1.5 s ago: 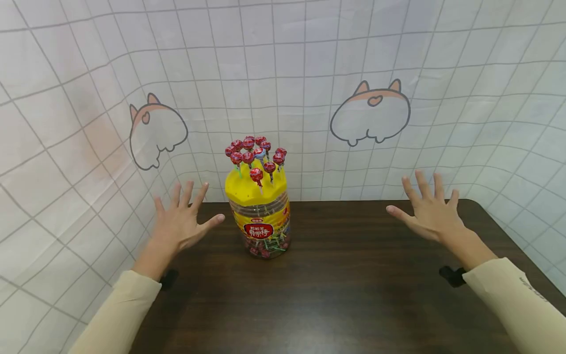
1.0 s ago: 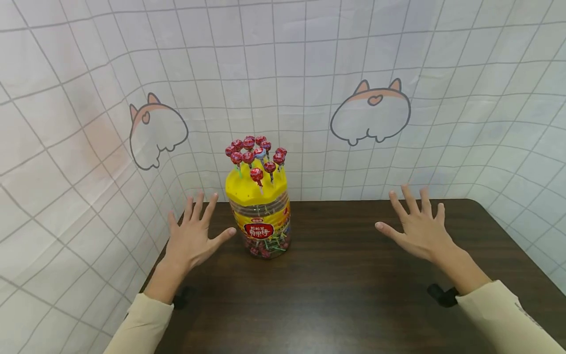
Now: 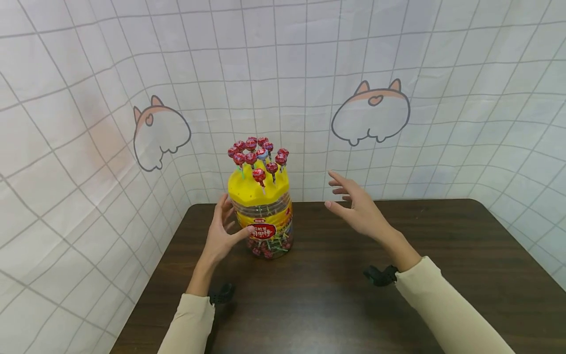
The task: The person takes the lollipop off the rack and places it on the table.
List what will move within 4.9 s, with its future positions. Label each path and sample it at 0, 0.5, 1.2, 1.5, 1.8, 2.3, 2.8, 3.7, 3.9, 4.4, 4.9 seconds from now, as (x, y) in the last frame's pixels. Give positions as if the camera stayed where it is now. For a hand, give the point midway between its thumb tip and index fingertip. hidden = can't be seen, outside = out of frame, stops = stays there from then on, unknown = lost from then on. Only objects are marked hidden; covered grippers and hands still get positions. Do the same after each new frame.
dark red lollipop with yellow stick: (284, 153) (284, 153) (284, 153) (284, 153) (283, 149) (299, 150) (323, 174) (334, 201) (337, 203) (336, 213) (335, 222)
right hand: (325, 187) (303, 164) (283, 157) (282, 157) (283, 149) (297, 150) (318, 172) (330, 198) (333, 200) (333, 212) (332, 220)

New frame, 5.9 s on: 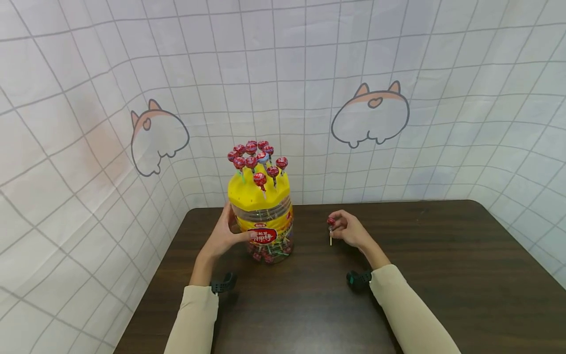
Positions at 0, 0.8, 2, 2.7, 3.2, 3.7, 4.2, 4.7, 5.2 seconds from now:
dark red lollipop with yellow stick: (282, 165) (282, 165) (282, 165) (282, 165) (282, 165) (282, 162) (293, 157) (305, 165) (314, 175)
right hand: (328, 225) (324, 221) (322, 219) (297, 179) (283, 166) (282, 163) (291, 157) (302, 166) (311, 175)

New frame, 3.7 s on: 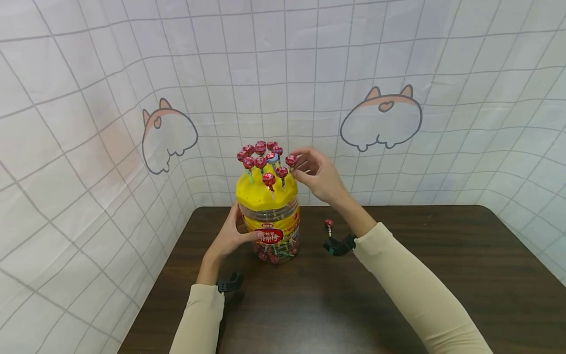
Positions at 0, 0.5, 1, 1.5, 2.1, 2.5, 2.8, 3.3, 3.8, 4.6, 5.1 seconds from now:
dark red lollipop with yellow stick: (291, 163) (302, 158) (313, 166) (322, 176) (333, 193) (338, 203) (339, 210) (339, 215) (338, 220) stops
right hand: (290, 164) (300, 159) (311, 167) (319, 176) (329, 193) (333, 201) (334, 208) (335, 216) (333, 218) stops

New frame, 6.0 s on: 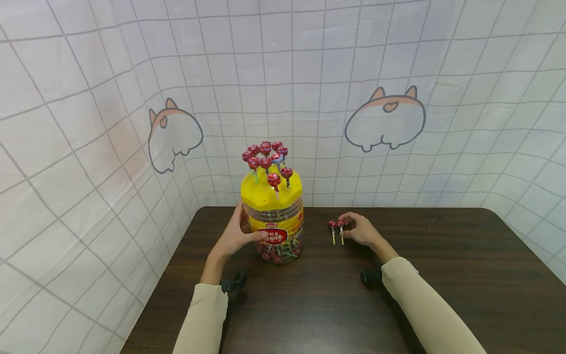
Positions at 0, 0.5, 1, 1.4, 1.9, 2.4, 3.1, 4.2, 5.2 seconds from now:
dark red lollipop with yellow stick: (287, 176) (287, 176) (287, 176) (287, 176) (287, 176) (287, 175) (305, 169) (342, 203) (352, 221)
right hand: (337, 225) (337, 224) (334, 202) (310, 182) (289, 174) (285, 173) (302, 169) (337, 200) (347, 219)

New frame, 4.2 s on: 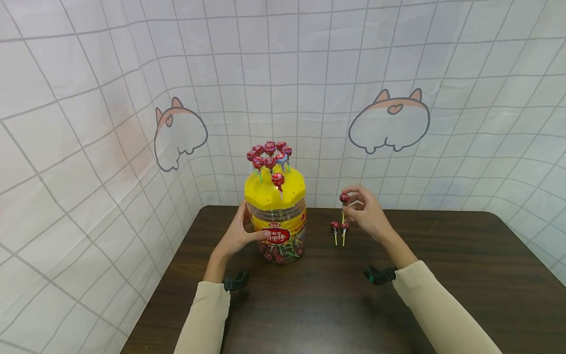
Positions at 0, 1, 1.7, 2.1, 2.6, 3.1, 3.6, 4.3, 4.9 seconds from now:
dark red lollipop with yellow stick: (344, 203) (354, 221) (355, 227) (356, 228) stops
right hand: (340, 200) (349, 219) (350, 223) (350, 224) (350, 226) (348, 226) (344, 204) (295, 180) (279, 179)

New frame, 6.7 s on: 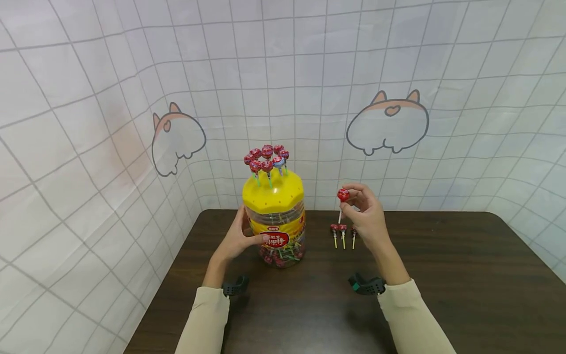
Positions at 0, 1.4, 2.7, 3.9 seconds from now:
bright red lollipop with white stick: (343, 200) (366, 209) (365, 230) (362, 234)
right hand: (338, 195) (359, 205) (359, 226) (358, 230)

